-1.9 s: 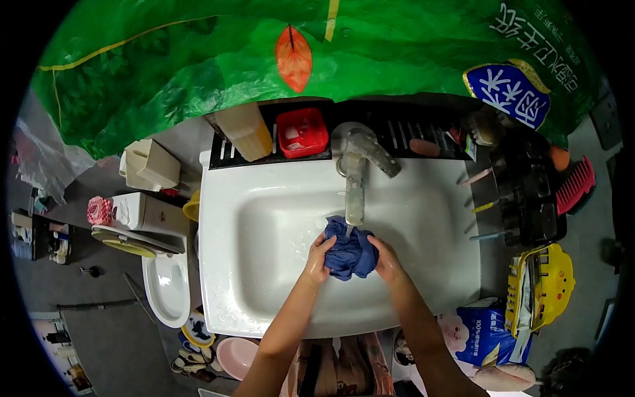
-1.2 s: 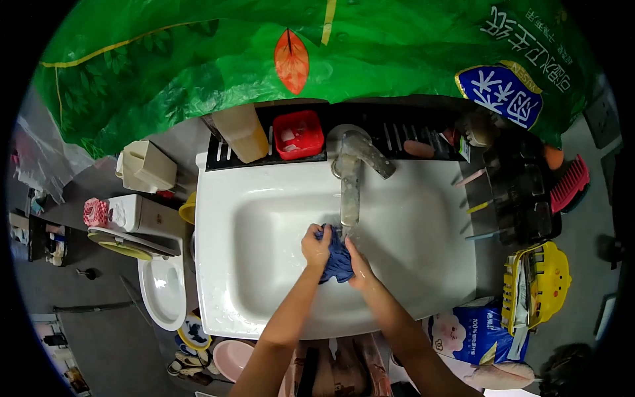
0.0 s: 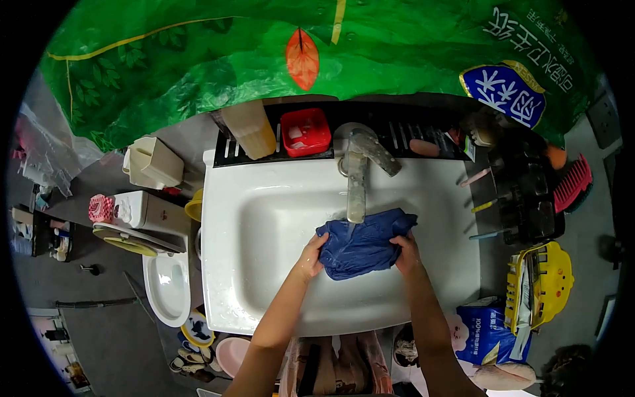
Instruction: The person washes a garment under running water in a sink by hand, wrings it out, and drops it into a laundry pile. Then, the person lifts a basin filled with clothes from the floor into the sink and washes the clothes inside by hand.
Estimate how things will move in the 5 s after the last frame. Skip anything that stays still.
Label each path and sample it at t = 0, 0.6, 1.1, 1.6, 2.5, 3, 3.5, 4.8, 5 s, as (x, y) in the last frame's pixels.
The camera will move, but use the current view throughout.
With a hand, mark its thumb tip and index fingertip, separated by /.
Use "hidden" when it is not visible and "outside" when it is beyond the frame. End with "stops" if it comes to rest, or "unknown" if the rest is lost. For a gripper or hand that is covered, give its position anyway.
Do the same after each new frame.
blue garment: (362, 245) (303, 250) (348, 246) (359, 241) (350, 246) (345, 245) (341, 246) (359, 257) (358, 261)
left hand: (329, 234)/(335, 228) (336, 263)/(330, 255) (318, 229)/(332, 232) (350, 226)/(351, 225) (364, 252)/(355, 249) (339, 238)/(344, 240) (328, 240)/(329, 229) (354, 222)/(354, 226) (350, 220)/(349, 217)
right hand: (393, 239)/(394, 220) (343, 234)/(316, 247) (367, 234)/(349, 229) (383, 228)/(377, 232) (367, 224)/(342, 234) (343, 232)/(349, 234) (364, 224)/(363, 227) (365, 231)/(357, 235) (360, 258)/(360, 253)

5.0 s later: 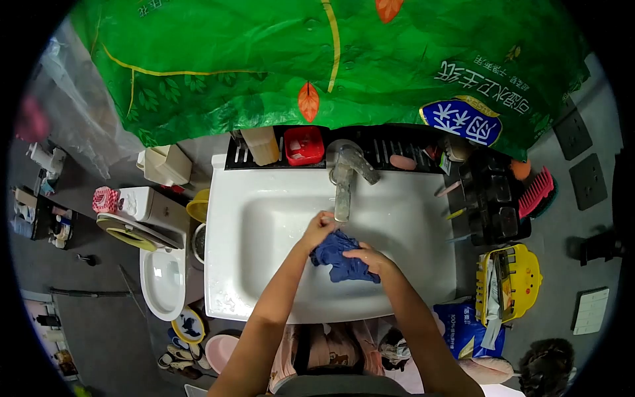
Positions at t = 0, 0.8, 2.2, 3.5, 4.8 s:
blue garment: (342, 256) (337, 246) (320, 249) (332, 250) (335, 249)
left hand: (337, 221)/(337, 219) (316, 220)/(319, 222) (343, 267)/(351, 255) (316, 230)/(337, 243) (314, 227)/(322, 228)
right hand: (344, 252)/(345, 250) (360, 233)/(355, 238) (344, 228)/(319, 236) (346, 228)/(331, 228) (346, 241)/(338, 230)

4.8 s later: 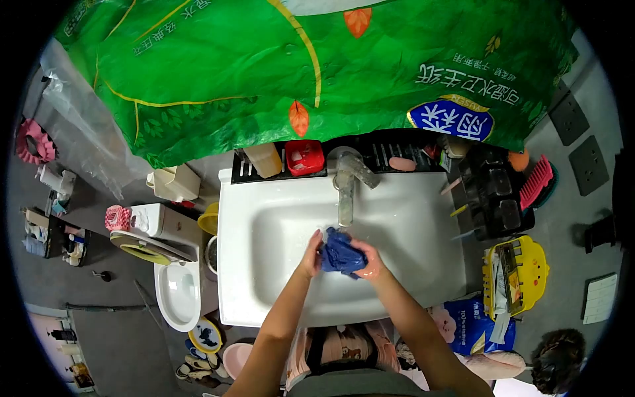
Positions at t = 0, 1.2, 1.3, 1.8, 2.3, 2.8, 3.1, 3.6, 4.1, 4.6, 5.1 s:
blue garment: (341, 253) (350, 254) (352, 253) (361, 173) (337, 227) (336, 256) (345, 251) (331, 249) (348, 257) (323, 252) (344, 254)
left hand: (321, 234)/(329, 234) (340, 242)/(339, 244) (350, 247)/(344, 248) (348, 165)/(352, 167) (320, 218)/(325, 221) (315, 249)/(310, 244) (337, 242)/(337, 240) (348, 243)/(342, 252) (323, 236)/(335, 235) (337, 261)/(337, 258) (329, 229)/(336, 232)
right hand: (351, 245)/(343, 235) (363, 236)/(349, 241) (367, 236)/(346, 245) (362, 153)/(365, 156) (334, 219)/(342, 213) (350, 243)/(341, 244) (363, 232)/(341, 237) (347, 240)/(337, 242) (369, 248)/(361, 250) (344, 240)/(330, 243) (357, 232)/(350, 234)

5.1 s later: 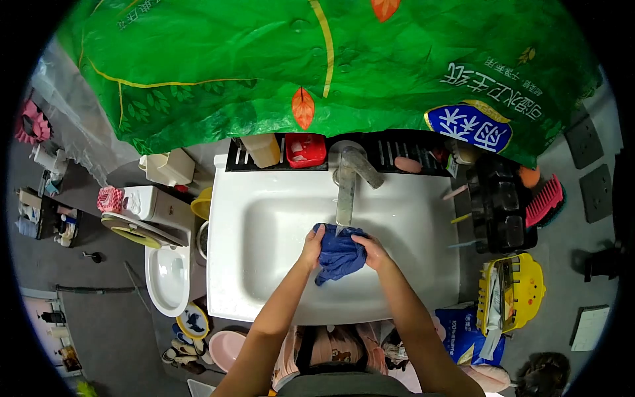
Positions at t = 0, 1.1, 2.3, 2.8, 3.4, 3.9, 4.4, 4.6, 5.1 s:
blue garment: (339, 253) (331, 260) (338, 252) (342, 257) (335, 255) (334, 238) (322, 247) (321, 247) (362, 254)
left hand: (326, 226)/(332, 229) (308, 212)/(306, 212) (308, 230)/(313, 237) (333, 238)/(332, 236) (327, 243)/(327, 240) (289, 221)/(290, 217) (277, 232)/(276, 224) (283, 239)/(274, 231) (356, 235)/(359, 243)
right hand: (354, 232)/(347, 232) (345, 244)/(330, 249) (366, 232)/(344, 235) (376, 228)/(346, 234) (373, 225)/(341, 228) (384, 229)/(385, 221) (386, 225)/(385, 215) (375, 225)/(373, 213) (377, 234)/(376, 221)

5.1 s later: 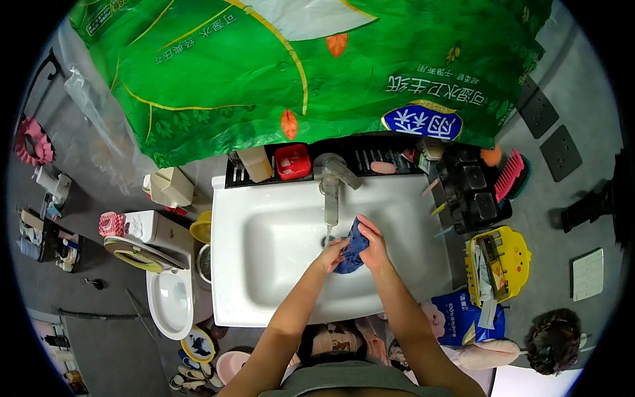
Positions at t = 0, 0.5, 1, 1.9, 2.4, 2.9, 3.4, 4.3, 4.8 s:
blue garment: (351, 249) (337, 241) (319, 244) (319, 256) (334, 250) stops
left hand: (345, 234)/(348, 242) (304, 226)/(311, 233) (296, 222)/(312, 224) (318, 244)/(323, 239) (314, 233)/(332, 238) (334, 246)/(328, 245) (341, 247)/(331, 245) (325, 244)/(329, 242) (314, 247)/(307, 239)
right hand: (361, 227)/(358, 216) (359, 231)/(358, 218) (324, 249)/(317, 250) (345, 231)/(319, 236) (350, 227)/(333, 234) (338, 241)/(330, 241) (345, 232)/(328, 240) (341, 233)/(345, 234) (346, 235)/(333, 235)

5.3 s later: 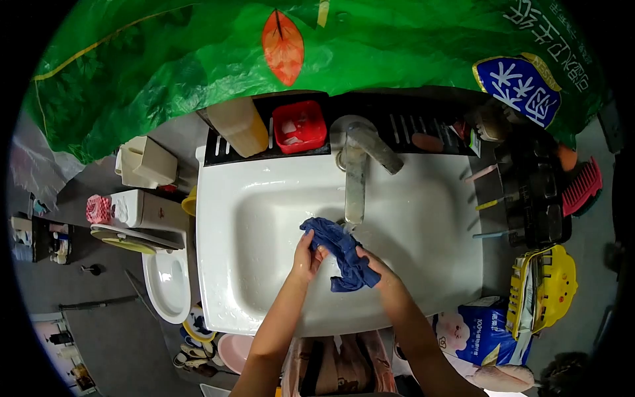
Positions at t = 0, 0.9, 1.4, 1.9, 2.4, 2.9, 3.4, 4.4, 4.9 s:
blue garment: (343, 254) (348, 252) (345, 249) (351, 248) (335, 256) (352, 241) (332, 245) (371, 242) (335, 252)
left hand: (317, 234)/(320, 230) (327, 218)/(345, 223) (325, 234)/(341, 233) (323, 238)/(330, 234) (327, 221)/(328, 234) (313, 228)/(319, 225) (291, 233)/(310, 227) (339, 220)/(343, 225) (334, 247)/(344, 244)
right hand: (358, 244)/(342, 247) (366, 233)/(349, 235) (356, 241)/(357, 243) (380, 227)/(365, 227) (343, 236)/(335, 239) (386, 233)/(387, 224) (371, 231)/(369, 219) (420, 226)/(414, 225) (349, 231)/(330, 239)

